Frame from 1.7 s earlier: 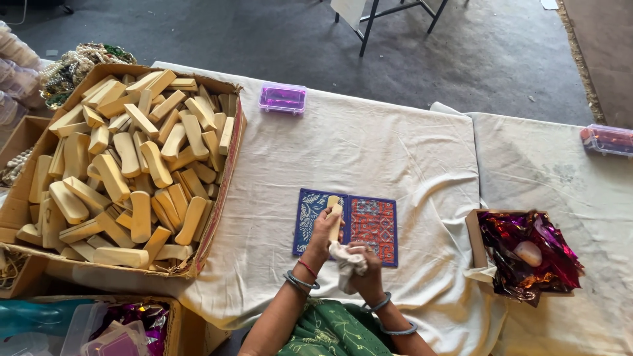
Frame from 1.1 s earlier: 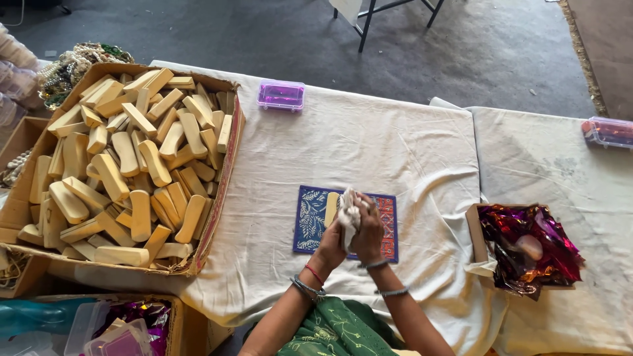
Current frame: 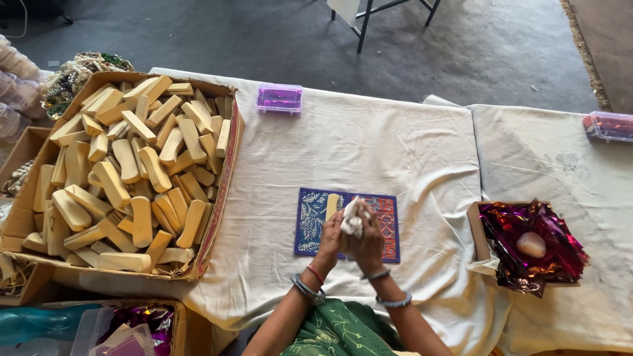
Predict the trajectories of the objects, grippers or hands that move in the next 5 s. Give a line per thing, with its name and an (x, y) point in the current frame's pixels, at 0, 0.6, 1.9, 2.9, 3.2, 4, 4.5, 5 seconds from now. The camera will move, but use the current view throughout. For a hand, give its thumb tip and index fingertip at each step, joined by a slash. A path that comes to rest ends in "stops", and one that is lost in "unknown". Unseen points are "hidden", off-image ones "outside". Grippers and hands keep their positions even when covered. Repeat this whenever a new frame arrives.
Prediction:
white wiping cloth: (353, 217) (363, 209) (381, 213) (374, 218) (350, 241) (351, 234) (381, 211) (381, 214)
pale wooden block: (342, 226) (350, 234) (360, 219) (357, 216) (354, 214) (353, 212) (361, 227) (355, 222)
left hand: (340, 211)/(351, 211) (348, 213)/(349, 204) (358, 224)/(363, 212) (345, 213)/(355, 224) (338, 214)/(353, 221) (338, 213)/(352, 222) (351, 217)/(366, 237) (349, 214)/(362, 219)
right hand: (349, 226)/(359, 204) (358, 212)/(364, 211) (379, 213)/(384, 207) (380, 220)/(383, 209) (352, 247)/(352, 232) (351, 242)/(347, 225) (381, 210)/(375, 207) (386, 211)/(386, 200)

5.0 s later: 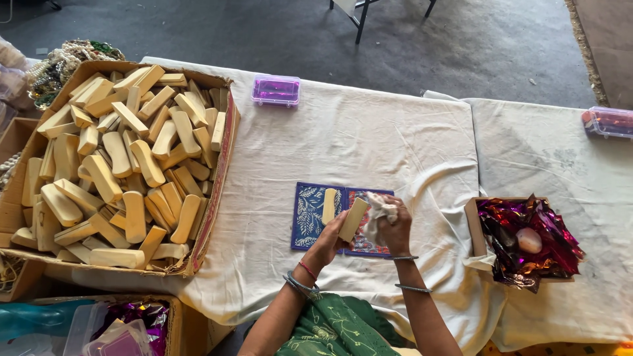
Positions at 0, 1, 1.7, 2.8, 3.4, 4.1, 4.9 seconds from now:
white wiping cloth: (379, 213) (345, 236) (351, 229) (351, 236) (398, 240) (363, 211) (385, 219)
pale wooden block: (353, 220) (346, 211) (360, 209) (348, 208) (363, 204) (364, 198) (361, 188)
left hand: (347, 212)/(360, 217) (338, 208)/(351, 211) (335, 205)/(358, 211) (340, 200)/(353, 205) (356, 217)/(347, 198) (357, 213)/(357, 211) (358, 208)/(355, 179)
right hand: (384, 210)/(385, 198) (347, 241)/(339, 223) (350, 239)/(345, 222) (358, 243)/(354, 230) (405, 230)/(403, 227) (364, 216)/(362, 201) (377, 220)/(380, 212)

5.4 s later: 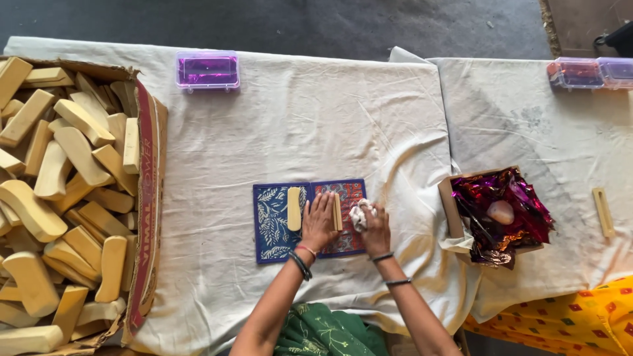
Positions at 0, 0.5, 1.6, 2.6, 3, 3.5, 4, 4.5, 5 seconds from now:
white wiping cloth: (360, 214) (339, 226) (335, 196) (348, 245) (348, 228) (338, 231) (333, 212) (338, 197) (338, 219)
left hand: (339, 236)/(332, 193) (336, 227)/(330, 187) (333, 224)/(331, 187) (334, 232)/(338, 192) (341, 240)/(335, 192) (334, 230)/(328, 191) (333, 231)/(324, 190) (340, 234)/(325, 189) (336, 232)/(331, 185)
right hand: (358, 222)/(364, 203) (345, 232)/(340, 215) (336, 209)/(335, 195) (349, 252)/(345, 238) (351, 232)/(351, 219) (342, 239)/(336, 223) (329, 219)/(328, 204) (336, 197)/(334, 186) (335, 220)/(337, 207)

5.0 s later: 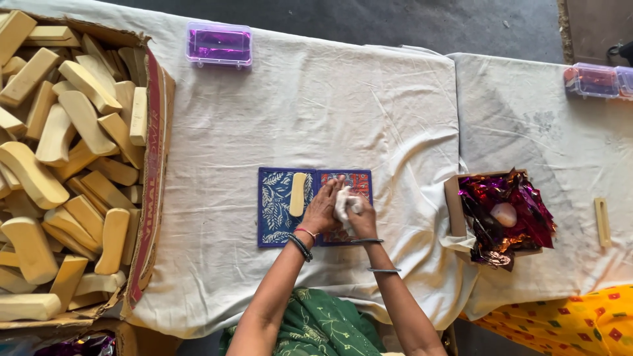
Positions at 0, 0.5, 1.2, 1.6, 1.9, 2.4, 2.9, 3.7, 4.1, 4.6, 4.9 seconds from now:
white wiping cloth: (345, 206) (342, 187) (340, 218) (353, 221) (344, 206) (360, 205) (356, 199) (351, 188) (359, 206) (342, 206) (356, 202)
pale wooden block: (339, 205) (339, 210) (335, 195) (343, 192) (342, 195) (341, 201) (342, 195) (341, 199) (345, 202) (348, 198) (343, 202)
left hand: (341, 218)/(340, 171) (338, 224)/(342, 177) (344, 202)/(332, 178) (349, 197)/(342, 185) (345, 201)/(338, 177) (346, 206)/(344, 191) (337, 212)/(331, 197) (336, 216)/(328, 206) (329, 212)/(332, 200) stops
right hand: (342, 207)/(345, 194) (343, 192)/(345, 180) (336, 222)/(344, 212) (348, 223)/(354, 213) (346, 211)/(349, 195) (361, 196)/(358, 195) (358, 199)/(363, 188) (352, 191)/(356, 180) (359, 206)/(363, 197) (336, 215)/(344, 202) (350, 210)/(355, 195)

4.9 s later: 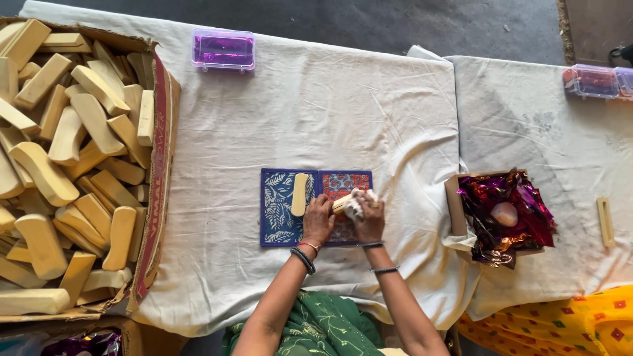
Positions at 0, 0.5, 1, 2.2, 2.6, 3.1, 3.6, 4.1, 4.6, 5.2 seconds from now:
white wiping cloth: (357, 203) (355, 208) (350, 210) (364, 200) (357, 194) (348, 198) (357, 209) (338, 184) (354, 180) (333, 196)
pale wooden block: (344, 203) (346, 200) (347, 200) (347, 200) (344, 202) (340, 204) (343, 197) (349, 198) (356, 198) (359, 191)
pale wooden block: (299, 195) (299, 195) (299, 195) (299, 195) (299, 195) (299, 195) (299, 195) (299, 195) (298, 195) (333, 187)
left hand: (332, 216)/(333, 204) (331, 215)/(332, 204) (331, 214)/(332, 204) (334, 215)/(332, 204) (333, 215)/(331, 203) (333, 213)/(332, 202) (342, 211)/(336, 188) (339, 208)/(337, 201) (308, 208)/(292, 202) (332, 217)/(323, 201)
right hand: (351, 210)/(355, 196) (346, 215)/(349, 201) (342, 215)/(342, 204) (365, 202)/(366, 190) (354, 197)/(362, 183) (347, 201)/(350, 192) (357, 210)/(359, 202) (334, 185)/(341, 173) (355, 180)/(357, 170) (327, 203)/(326, 188)

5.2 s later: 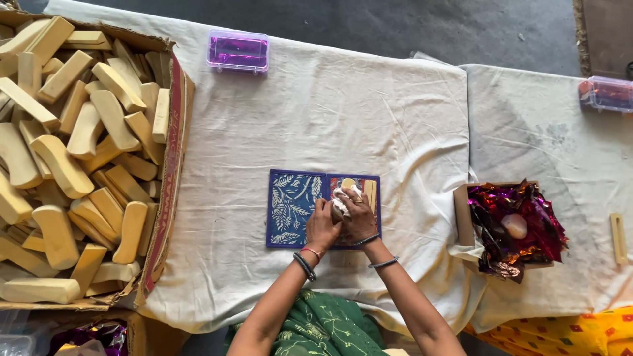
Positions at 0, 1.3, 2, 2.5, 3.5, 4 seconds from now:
white wiping cloth: (343, 200) (334, 177) (350, 215) (341, 188) (363, 209) (344, 204)
left hand: (341, 220)/(332, 205) (338, 212)/(329, 197) (332, 205)/(328, 207) (339, 213)/(327, 197) (347, 207)/(331, 183) (333, 208)/(332, 202)
right hand: (337, 207)/(337, 192) (329, 184)/(330, 172) (346, 221)/(345, 207) (349, 193)/(354, 177) (364, 207)/(369, 202) (348, 209)/(354, 194)

